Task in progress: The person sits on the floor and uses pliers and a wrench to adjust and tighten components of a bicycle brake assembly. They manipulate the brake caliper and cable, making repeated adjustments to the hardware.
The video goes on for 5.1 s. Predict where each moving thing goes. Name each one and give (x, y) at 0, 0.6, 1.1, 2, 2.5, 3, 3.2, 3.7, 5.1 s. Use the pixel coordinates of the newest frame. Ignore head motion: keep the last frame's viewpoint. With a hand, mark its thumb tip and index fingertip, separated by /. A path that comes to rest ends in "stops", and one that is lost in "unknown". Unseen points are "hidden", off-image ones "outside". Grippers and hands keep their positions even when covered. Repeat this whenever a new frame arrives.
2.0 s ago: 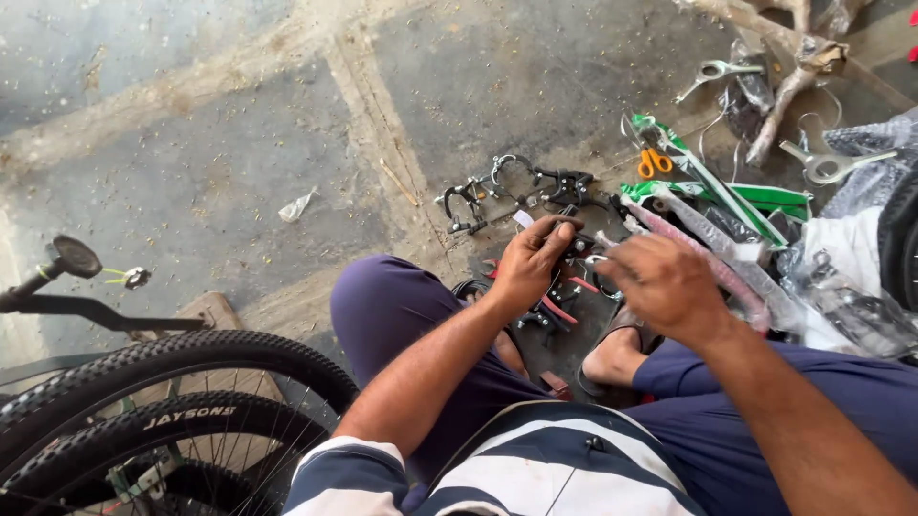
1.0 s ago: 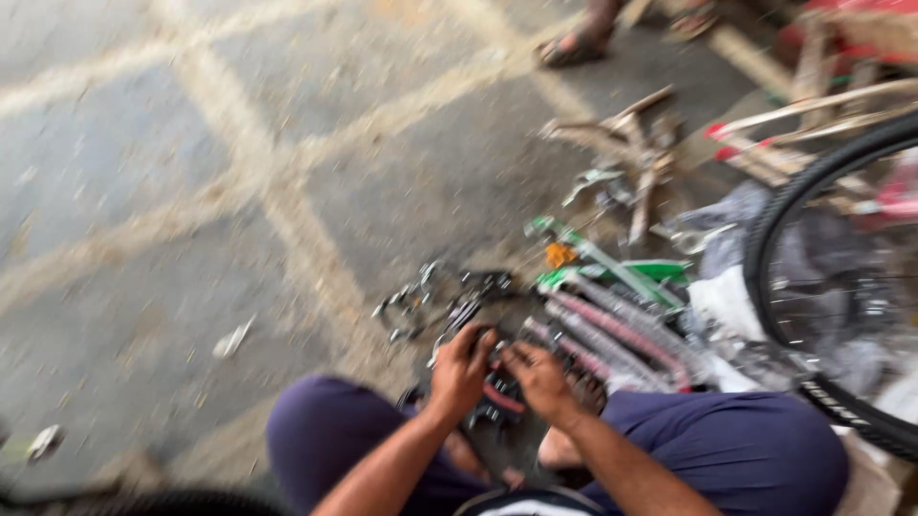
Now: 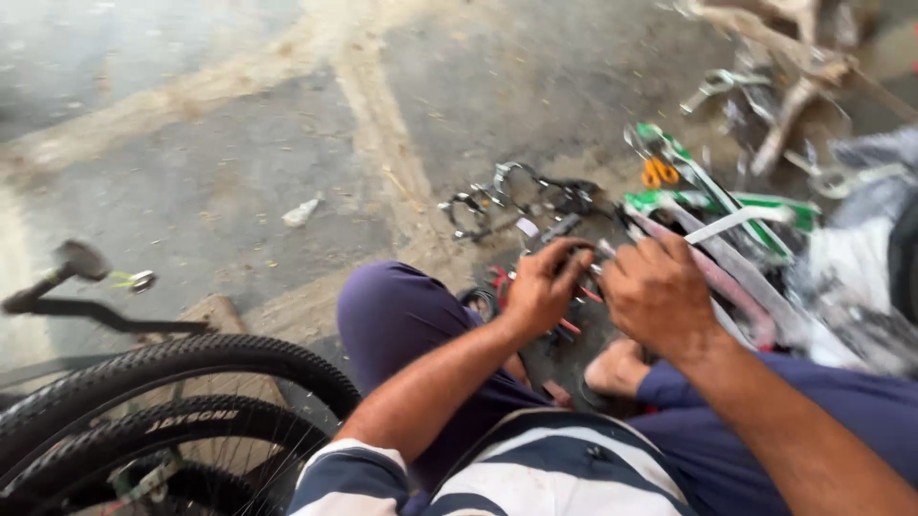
black brake caliper: (567, 244) (543, 259) (572, 250) (550, 260) (572, 302) (575, 307) (595, 280) (588, 262) (559, 248)
silver socket wrench: (688, 238) (655, 283) (598, 304) (593, 289) (661, 309) (654, 318) (624, 284) (632, 283) (684, 232)
left hand: (588, 258)/(589, 248) (530, 223)/(554, 240) (578, 255)/(585, 243) (577, 300)/(571, 280) (586, 326)/(583, 301) (591, 337)/(593, 308) (599, 320)/(606, 283) (578, 253)/(603, 253) (585, 260)/(585, 252)
right hand: (610, 284)/(622, 288) (623, 278)/(628, 261) (570, 295)/(579, 291) (594, 300)/(601, 297) (605, 317)/(604, 303) (614, 317)/(594, 300) (601, 295)/(610, 261) (597, 281)/(605, 253) (611, 286)/(623, 290)

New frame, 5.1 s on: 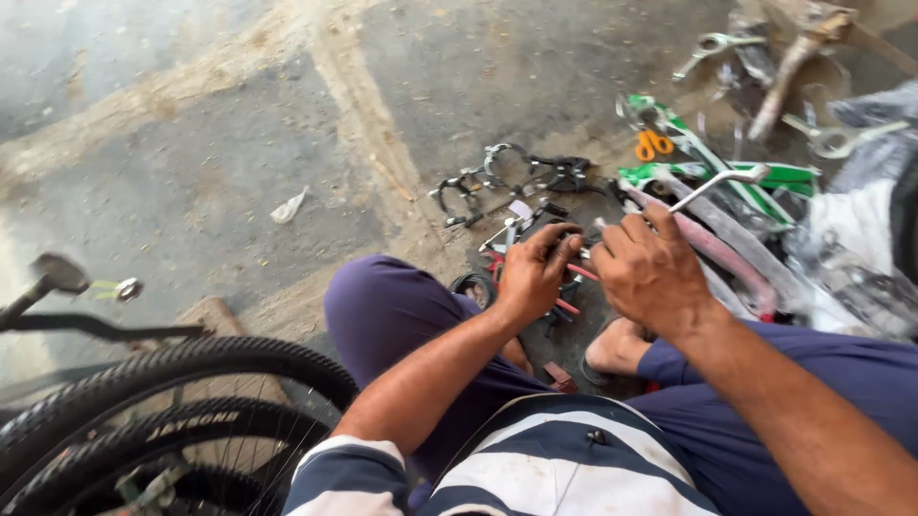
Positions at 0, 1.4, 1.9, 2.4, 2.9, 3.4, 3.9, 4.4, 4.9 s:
black brake caliper: (552, 229) (553, 245) (525, 239) (479, 174) stops
black brake caliper: hidden hidden (615, 259) (615, 259) (633, 252) (655, 218) (672, 249) (588, 270) (583, 298)
silver socket wrench: (678, 206) (678, 234) (757, 243) (773, 223) (833, 211) (854, 193) (681, 256) (661, 277) (634, 266)
left hand: (578, 241)/(578, 233) (585, 252)/(580, 245) (566, 249)/(553, 241) (528, 206)/(527, 185) (626, 296)/(631, 274) (653, 222)/(636, 225) (609, 203)/(628, 220) (561, 274)/(578, 240) (579, 314)/(582, 272)
right hand: (606, 266)/(618, 269) (595, 278)/(608, 279) (646, 275)/(670, 269) (755, 234)/(771, 235) (826, 214)/(815, 223) (849, 201)/(828, 212) (660, 260)/(657, 245) (639, 283)/(628, 271) (630, 269)/(612, 255)

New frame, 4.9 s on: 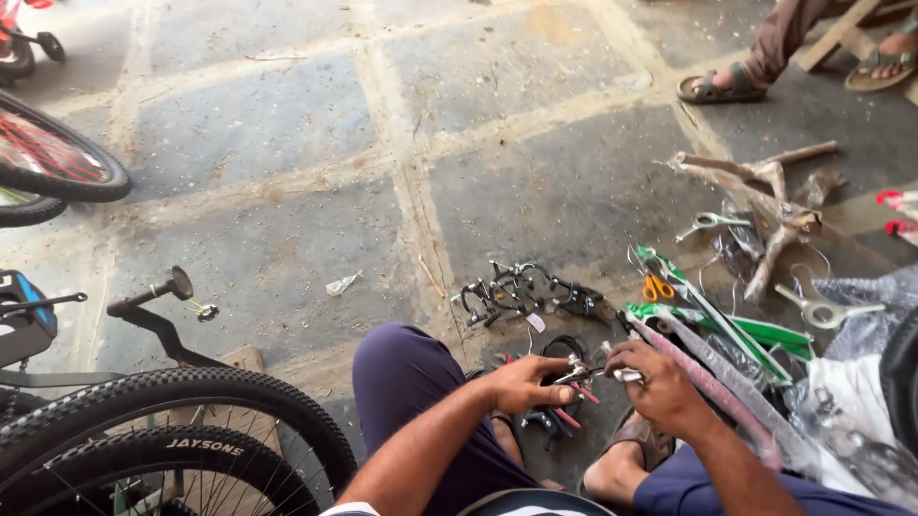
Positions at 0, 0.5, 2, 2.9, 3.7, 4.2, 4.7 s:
black brake caliper: (574, 376) (569, 373) (525, 308) (544, 321) (563, 342) (584, 369) (584, 369)
silver socket wrench: (628, 376) (643, 379) (603, 376) stops
red-handled pliers: (567, 401) (567, 401) (546, 382) (635, 332) (635, 381) (621, 384) (636, 390)
left hand: (572, 400)/(581, 373) (575, 400)/(576, 369) (515, 317)/(534, 322) (535, 322)/(555, 324) (550, 323)/(557, 341) (611, 444)/(584, 345) (580, 394)/(566, 325)
right hand: (624, 377)/(609, 362) (616, 373)/(604, 356) (556, 411)/(562, 376) (628, 360)/(622, 328) (634, 407)/(634, 395) (613, 425)/(627, 406) (624, 435)/(623, 405)

